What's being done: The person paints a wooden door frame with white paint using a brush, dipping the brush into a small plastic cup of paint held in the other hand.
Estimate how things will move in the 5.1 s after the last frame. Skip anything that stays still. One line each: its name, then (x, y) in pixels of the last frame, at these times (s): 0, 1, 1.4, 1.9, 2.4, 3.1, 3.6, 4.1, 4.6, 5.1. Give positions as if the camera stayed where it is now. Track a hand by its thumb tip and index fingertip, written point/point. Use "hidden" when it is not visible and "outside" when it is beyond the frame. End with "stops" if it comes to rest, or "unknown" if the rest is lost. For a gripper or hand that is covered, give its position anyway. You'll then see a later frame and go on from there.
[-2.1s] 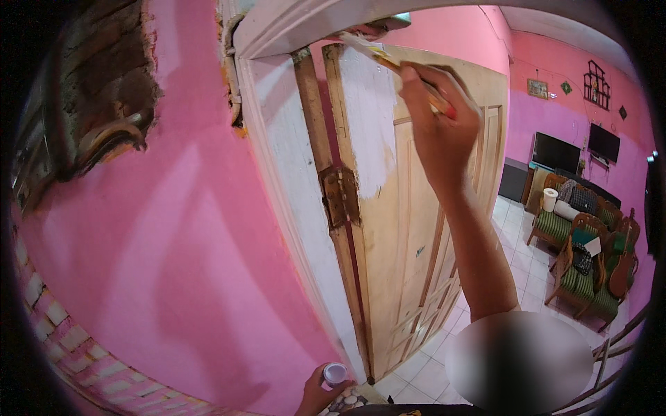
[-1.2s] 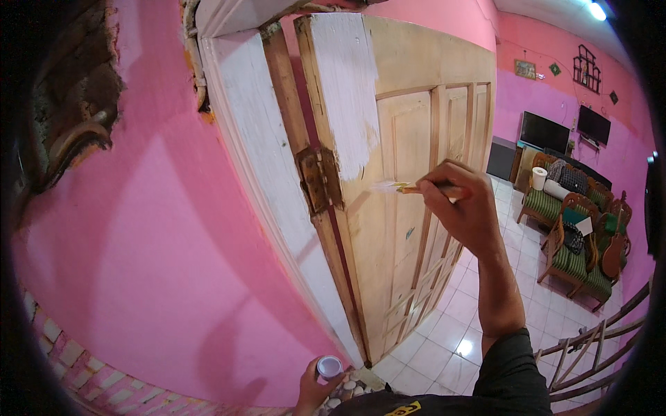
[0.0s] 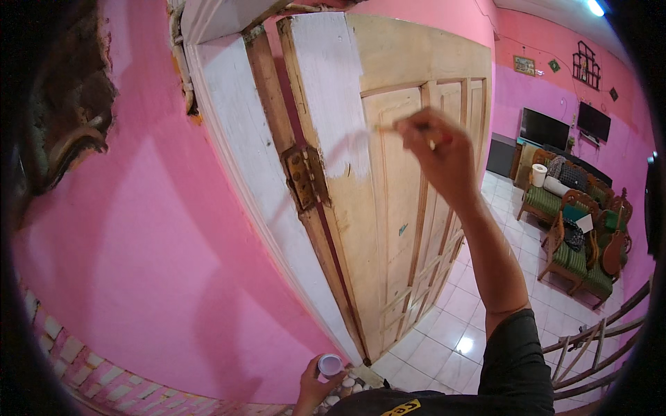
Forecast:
wooden-handled paintbrush: (401, 130) (389, 201) (401, 166) (394, 250) (395, 192) (391, 217) (388, 285) (389, 184) (377, 285) (382, 179)
right hand: (402, 131)/(402, 132) (394, 203)/(396, 202) (410, 177)/(412, 176) (399, 246)/(403, 246) (405, 204)/(406, 198) (393, 224)/(392, 218) (397, 284)/(393, 279) (390, 201)/(386, 189) (382, 287)/(381, 280) (384, 191)/(378, 185)

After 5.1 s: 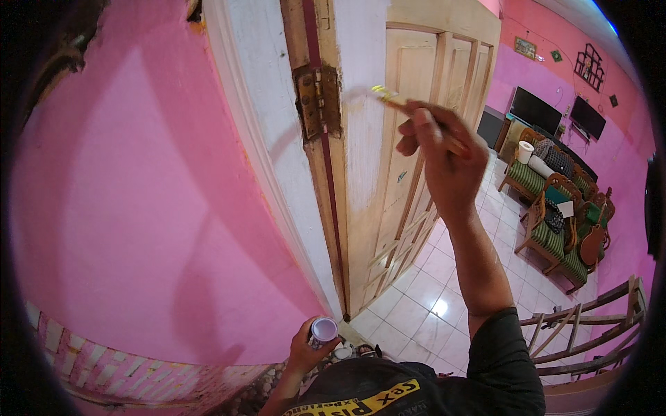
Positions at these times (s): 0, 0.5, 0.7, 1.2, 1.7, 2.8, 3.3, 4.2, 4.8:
wooden-handled paintbrush: (408, 110) (380, 237) (380, 214) (381, 197) (382, 278) (368, 289) (409, 215) (419, 137) (399, 215)
small paint cup: (323, 332) (320, 330) (321, 330) (324, 325) (330, 305) (332, 303) (338, 300) (326, 318) (323, 321)
left hand: (340, 341)/(323, 318) (337, 339)/(321, 317) (338, 340)/(322, 317) (342, 333)/(325, 310) (345, 316)/(329, 292) (350, 313)/(333, 287) (354, 309)/(335, 283) (343, 328)/(324, 303) (341, 331)/(325, 308)
right hand: (411, 122)/(401, 118) (387, 239)/(385, 234) (385, 214)/(385, 211) (395, 206)/(391, 198) (395, 280)/(395, 271) (382, 283)/(380, 281) (424, 219)/(424, 218) (428, 144)/(429, 142) (406, 218)/(410, 218)

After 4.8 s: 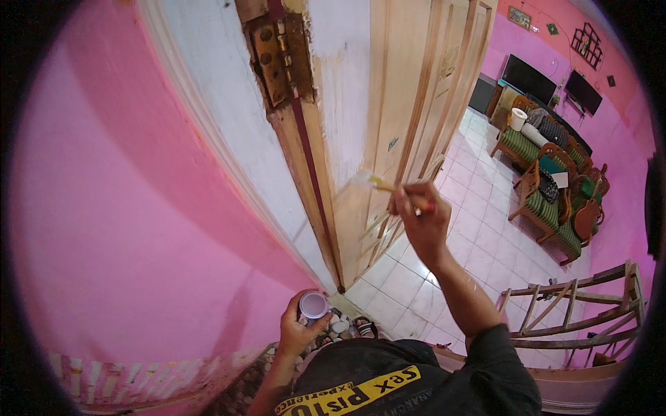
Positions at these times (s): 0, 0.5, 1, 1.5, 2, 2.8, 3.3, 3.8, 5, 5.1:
wooden-handled paintbrush: (390, 189) (378, 182) (401, 92) (365, 272) (337, 284) (362, 266) (383, 251) (390, 177) (376, 177) (376, 202)
small paint cup: (313, 307) (318, 307) (319, 297) (320, 283) (323, 287) (325, 278) (338, 254) (336, 242) (318, 298) (316, 299)
left hand: (333, 316)/(314, 292) (335, 317)/(316, 291) (338, 307)/(317, 281) (338, 293)/(320, 265) (340, 298)/(321, 268) (343, 288)/(324, 260) (359, 268)/(337, 237) (358, 252)/(333, 226) (336, 307)/(316, 283) (334, 307)/(314, 285)
right hand: (399, 193)/(403, 192) (384, 191)/(389, 189) (416, 106)/(420, 108) (377, 271)/(381, 263) (340, 288)/(347, 277) (376, 258)/(380, 259) (410, 245)/(408, 248) (411, 176)/(415, 180) (384, 185)/(393, 187) (382, 206)/(391, 206)

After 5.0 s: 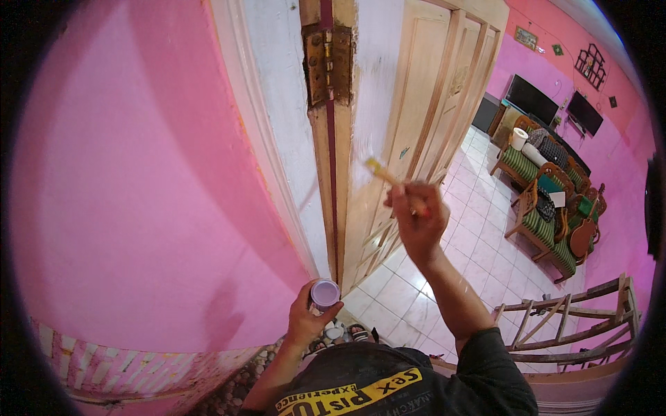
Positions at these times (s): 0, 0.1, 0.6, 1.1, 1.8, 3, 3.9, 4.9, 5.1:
wooden-handled paintbrush: (391, 180) (388, 203) (420, 95) (394, 172) (412, 163) (426, 135) (403, 202) (407, 175) (404, 183)
small paint cup: (324, 295) (322, 297) (322, 301) (312, 305) (313, 304) (319, 305) (318, 309) stops
left hand: (341, 305)/(322, 282) (339, 305)/(320, 284) (340, 310)/(322, 288) (331, 312)/(312, 292) (330, 313)/(312, 293) (337, 313)/(317, 293) (335, 318)/(318, 296) stops
right hand: (399, 187)/(406, 190) (394, 207)/(402, 208) (425, 120)/(437, 121) (402, 171)/(410, 176) (422, 161)/(427, 169) (437, 147)/(441, 148) (412, 206)/(413, 209) (411, 182)/(413, 185) (421, 197)/(421, 198)

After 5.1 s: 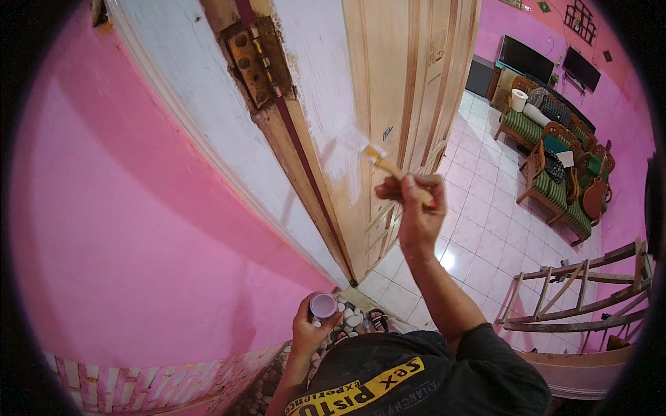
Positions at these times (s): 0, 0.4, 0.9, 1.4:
wooden-handled paintbrush: (388, 167) (380, 226) (379, 177) (374, 223)
right hand: (408, 180)/(410, 181) (389, 224)/(391, 227) (398, 188)/(397, 188) (383, 221)/(385, 225)

